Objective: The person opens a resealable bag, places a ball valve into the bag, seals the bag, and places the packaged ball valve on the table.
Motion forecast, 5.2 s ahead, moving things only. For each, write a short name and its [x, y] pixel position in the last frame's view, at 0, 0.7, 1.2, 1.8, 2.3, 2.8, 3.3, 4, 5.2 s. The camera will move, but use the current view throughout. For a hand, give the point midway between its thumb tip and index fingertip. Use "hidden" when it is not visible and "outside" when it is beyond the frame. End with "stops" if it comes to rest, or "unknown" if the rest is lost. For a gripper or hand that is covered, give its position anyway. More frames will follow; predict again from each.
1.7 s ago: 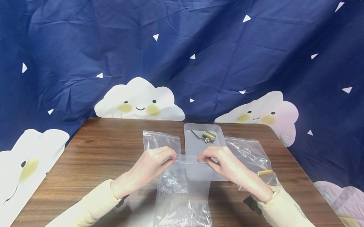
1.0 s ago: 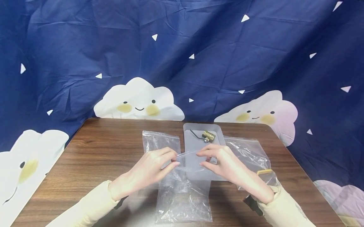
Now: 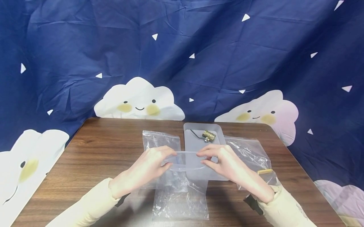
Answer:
left hand: [178, 159] [184, 164] [185, 164] stops
right hand: [203, 158] [204, 159] [213, 143] [218, 135] [215, 133] [214, 134] [213, 136] [213, 137] [214, 133]

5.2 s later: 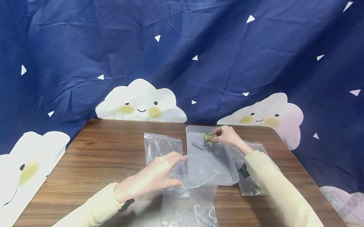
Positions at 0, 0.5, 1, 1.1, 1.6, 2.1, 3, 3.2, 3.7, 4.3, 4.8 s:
clear resealable plastic bag: [189, 195] [190, 196] [190, 196] [190, 196] [190, 196] [192, 195] [193, 196] [194, 195] [196, 195] [194, 201] [191, 203]
brass ball valve with black handle: [210, 138] [211, 134] [213, 131] [214, 133] [213, 144] [205, 156] [197, 165] [196, 167] [194, 172] [194, 191] [190, 195]
right hand: [216, 136] [218, 131] [220, 129] [221, 130] [221, 141] [212, 153] [204, 163] [203, 164] [201, 170] [203, 192] [200, 190]

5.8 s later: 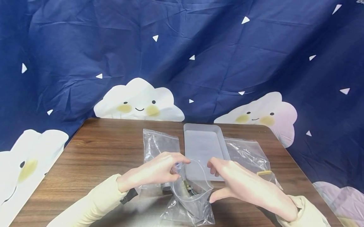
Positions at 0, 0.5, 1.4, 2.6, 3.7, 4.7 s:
clear resealable plastic bag: [191, 195] [192, 195] [197, 189] [199, 177] stops
brass ball valve with black handle: [186, 189] [186, 189] [185, 193] [186, 198] stops
left hand: [189, 169] [186, 175] [179, 168] [176, 154] [179, 152] [191, 157]
right hand: [213, 187] [218, 186] [230, 174] [239, 158] [233, 155] [223, 159]

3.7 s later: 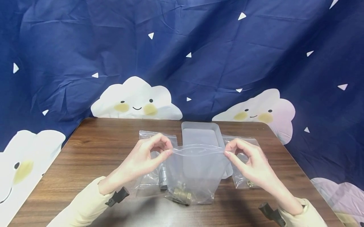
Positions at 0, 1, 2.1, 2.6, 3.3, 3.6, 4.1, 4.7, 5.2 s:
left hand: [175, 151] [187, 156] [196, 160] [198, 159] [193, 160] [184, 158] [180, 153] stops
right hand: [229, 153] [220, 157] [210, 159] [207, 161] [211, 159] [225, 157] [231, 155] [236, 157] [219, 183]

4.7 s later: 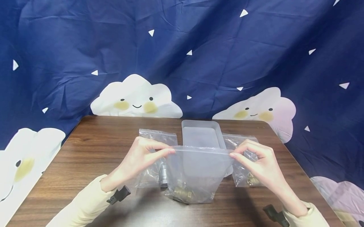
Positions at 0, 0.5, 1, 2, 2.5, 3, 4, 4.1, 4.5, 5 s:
clear resealable plastic bag: [197, 173] [197, 175] [197, 174] [182, 179] [156, 181] [134, 175] [107, 154] [108, 153] [112, 154] [113, 156]
brass ball valve with black handle: [182, 194] [182, 194] [182, 194] [171, 210] [146, 216] [124, 209] [99, 184] [100, 182] [100, 180] [101, 179]
left hand: [178, 152] [180, 154] [179, 153] [161, 149] [135, 145] [113, 136] [92, 120] [94, 119] [107, 123] [112, 128]
right hand: [237, 157] [219, 181] [209, 191] [200, 202] [177, 207] [153, 203] [129, 176] [130, 174] [134, 175] [136, 176]

